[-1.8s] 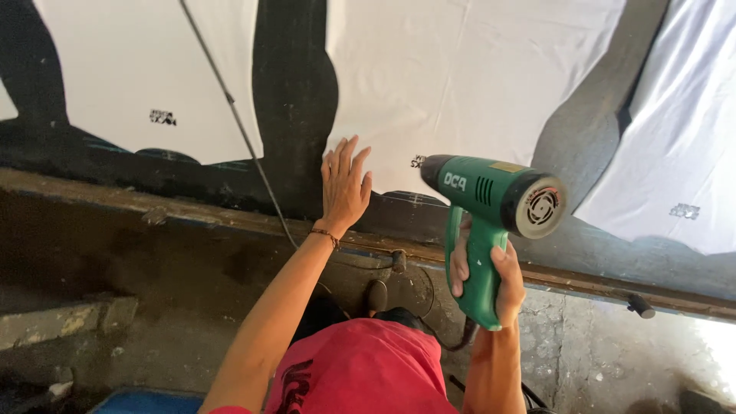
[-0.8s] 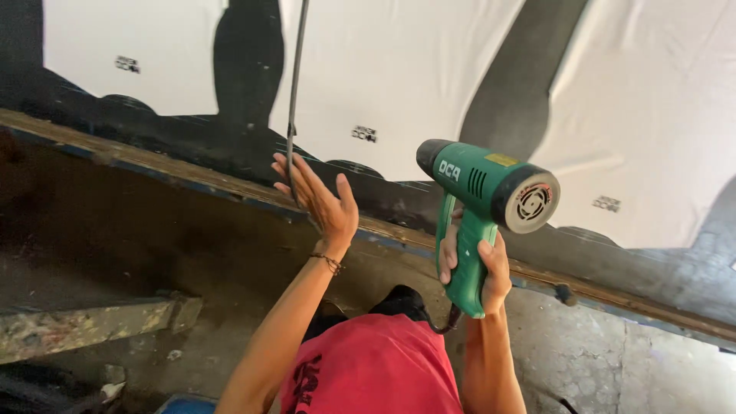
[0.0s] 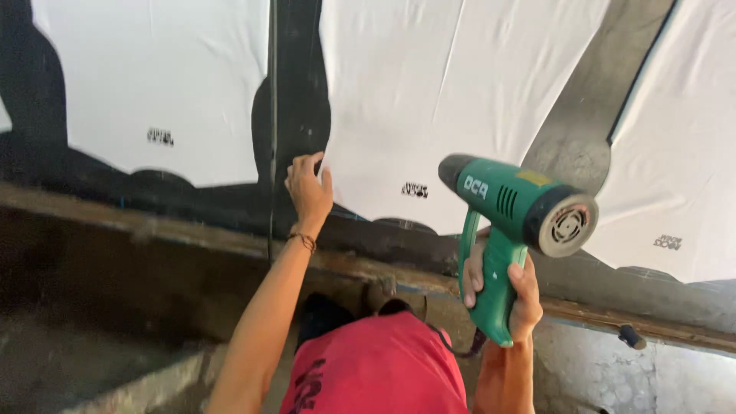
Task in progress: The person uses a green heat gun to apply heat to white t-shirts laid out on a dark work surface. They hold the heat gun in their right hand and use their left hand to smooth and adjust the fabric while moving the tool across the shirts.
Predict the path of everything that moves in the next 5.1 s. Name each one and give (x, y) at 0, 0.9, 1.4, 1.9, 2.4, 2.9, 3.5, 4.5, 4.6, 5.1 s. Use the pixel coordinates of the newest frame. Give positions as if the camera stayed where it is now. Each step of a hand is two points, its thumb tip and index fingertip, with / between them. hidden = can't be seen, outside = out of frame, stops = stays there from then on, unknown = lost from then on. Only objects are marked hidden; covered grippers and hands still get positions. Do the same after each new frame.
green heat gun: (509, 215) (504, 214) (510, 207) (503, 212) (505, 217) (483, 218) (472, 219) (489, 222) (494, 220) (502, 217)
white t-shirt with black logo: (437, 103) (419, 91) (443, 109) (424, 92) (397, 86) (398, 91) (421, 88) stops
left hand: (327, 170)/(323, 156) (337, 153)/(335, 153) (359, 156)/(345, 157) (350, 168)/(361, 178) (329, 164)/(335, 176) (315, 167)/(301, 155) (347, 174)/(340, 151) (373, 184)/(373, 163) (379, 181)/(379, 159) (381, 177)/(382, 156)
right hand: (514, 265)/(480, 229) (500, 262)/(473, 226) (516, 252)/(480, 221) (509, 259)/(473, 224) (513, 269)/(475, 230) (499, 266)/(458, 232) (487, 262)/(448, 231) (502, 266)/(463, 236) (505, 264)/(465, 234) (520, 263)/(477, 231)

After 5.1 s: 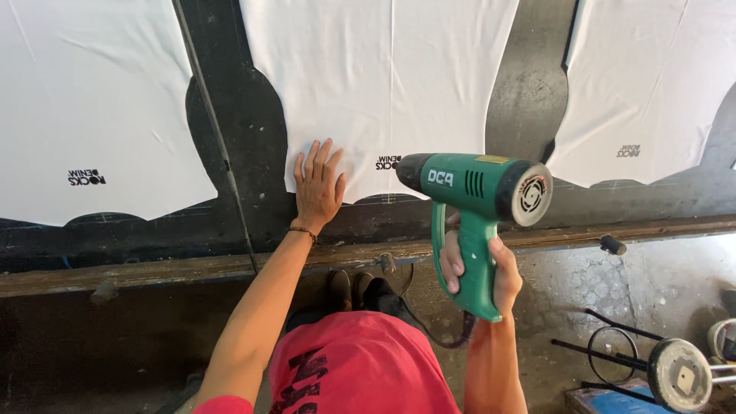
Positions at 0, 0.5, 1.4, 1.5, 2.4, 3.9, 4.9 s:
left hand: (345, 171)/(342, 149) (345, 173)/(342, 153) (345, 176)/(341, 154) (345, 176)/(340, 155) (343, 166)/(341, 147) (351, 170)/(355, 158) (353, 165)/(358, 156)

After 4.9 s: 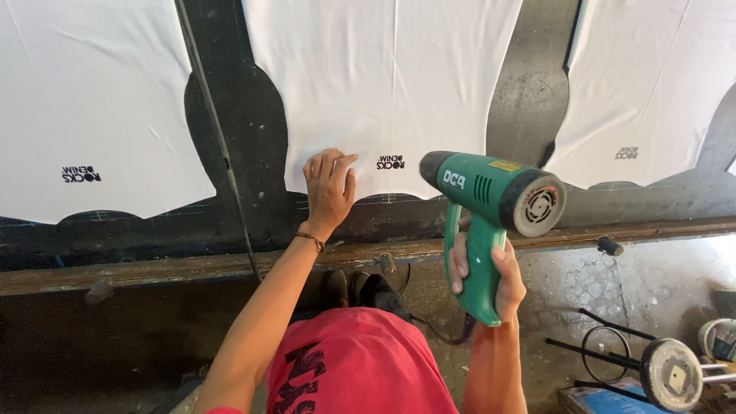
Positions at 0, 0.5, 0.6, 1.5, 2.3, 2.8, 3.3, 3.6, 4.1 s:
green heat gun: (485, 202) (487, 209) (490, 210) (466, 212) (461, 210) (491, 213) (487, 214) (487, 216) (475, 217)
left hand: (351, 167)/(356, 157) (344, 164)/(354, 158) (344, 165)/(352, 158) (342, 162)/(352, 155) (350, 163)/(356, 149) (355, 170)/(356, 146) (355, 170)/(354, 146) stops
right hand: (499, 249)/(460, 217) (500, 252)/(464, 225) (512, 256)/(468, 227) (483, 260)/(443, 228) (476, 257)/(439, 227) (508, 259)/(467, 229) (502, 257)/(462, 228) (505, 260)/(463, 231) (498, 263)/(453, 231)

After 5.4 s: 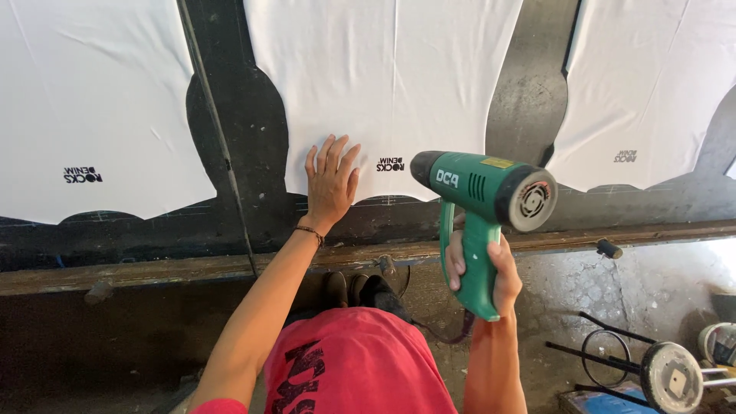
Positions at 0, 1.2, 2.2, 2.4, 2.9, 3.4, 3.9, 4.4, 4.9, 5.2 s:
green heat gun: (480, 200) (477, 212) (409, 224) (375, 217) (368, 214) (369, 210) (394, 202) (443, 207) (472, 208) (464, 211)
black power cable: (227, 159) (227, 159) (205, 136) (198, 141) (156, 166) outside (82, 138) (173, 152) stops
white t-shirt with black logo: (92, 109) (92, 109) (92, 109) (92, 109) (92, 109) (92, 109) (92, 109) (92, 109) (359, 96) (347, 94)
left hand: (357, 166)/(358, 146) (343, 174)/(343, 154) (272, 173)/(231, 143) (272, 177)/(225, 155) (255, 200)/(171, 196) (104, 253)/outside (208, 189)/(181, 155) (269, 166)/(264, 155) (269, 160)/(265, 164) (269, 162)/(268, 163)
right hand: (496, 244)/(455, 215) (489, 258)/(455, 230) (417, 277)/(387, 239) (384, 270)/(356, 230) (381, 268)/(345, 225) (385, 268)/(347, 225) (403, 259)/(372, 217) (450, 257)/(420, 211) (471, 259)/(443, 220) (464, 261)/(435, 220)

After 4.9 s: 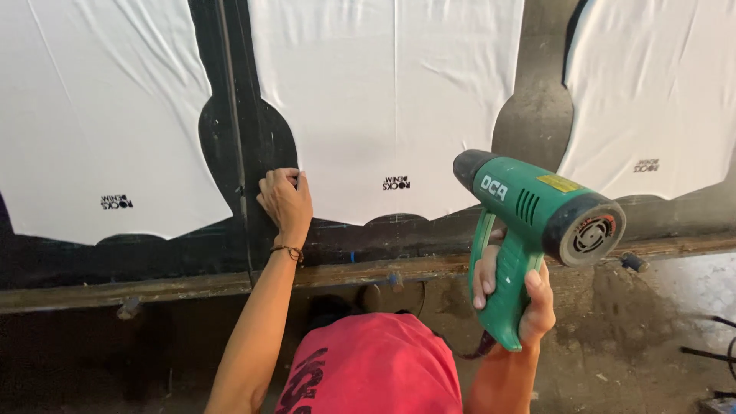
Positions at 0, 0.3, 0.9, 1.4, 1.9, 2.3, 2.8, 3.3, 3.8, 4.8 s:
green heat gun: (529, 219) (520, 222) (488, 216) (519, 225) (506, 227) (492, 229) (483, 231) (496, 223) (504, 225) (494, 227)
white t-shirt with black logo: (389, 106) (379, 105) (391, 108) (396, 113) (404, 119) stops
left hand: (302, 174)/(298, 177) (302, 176)/(301, 176) (326, 174)/(342, 191) (321, 176)/(337, 182) (336, 183)/(322, 164) (356, 188)/(350, 162) (355, 188)/(347, 161) (353, 188)/(346, 163) stops
right hand: (532, 272)/(495, 231) (526, 275)/(487, 232) (507, 270)/(462, 225) (536, 281)/(490, 241) (532, 272)/(482, 242) (511, 277)/(469, 248) (506, 276)/(459, 244) (510, 269)/(469, 236) (522, 268)/(479, 238) (528, 272)/(473, 239)

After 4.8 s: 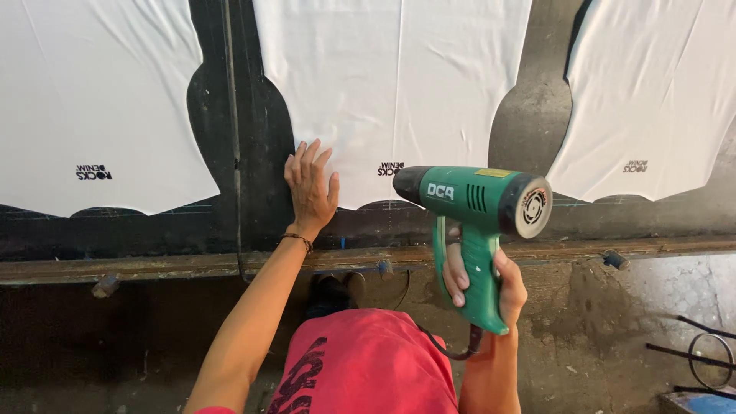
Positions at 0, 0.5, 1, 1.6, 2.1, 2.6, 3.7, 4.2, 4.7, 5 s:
green heat gun: (474, 210) (473, 206) (481, 206) (482, 210) (472, 212) (460, 217) (481, 214) (479, 209) (481, 220) (475, 221)
left hand: (336, 171)/(333, 150) (347, 171)/(349, 155) (346, 175)/(350, 160) (331, 179)/(350, 160) (336, 177)/(357, 159) (325, 173)/(348, 158) (323, 179)/(351, 160) (333, 183)/(355, 172) stops
right hand: (504, 255)/(453, 222) (493, 250)/(450, 218) (500, 249)/(458, 216) (496, 252)/(458, 224) (501, 256)/(452, 227) (488, 261)/(441, 229) (505, 260)/(460, 222) (501, 258)/(457, 220) (503, 263)/(460, 229) (499, 266)/(454, 230)

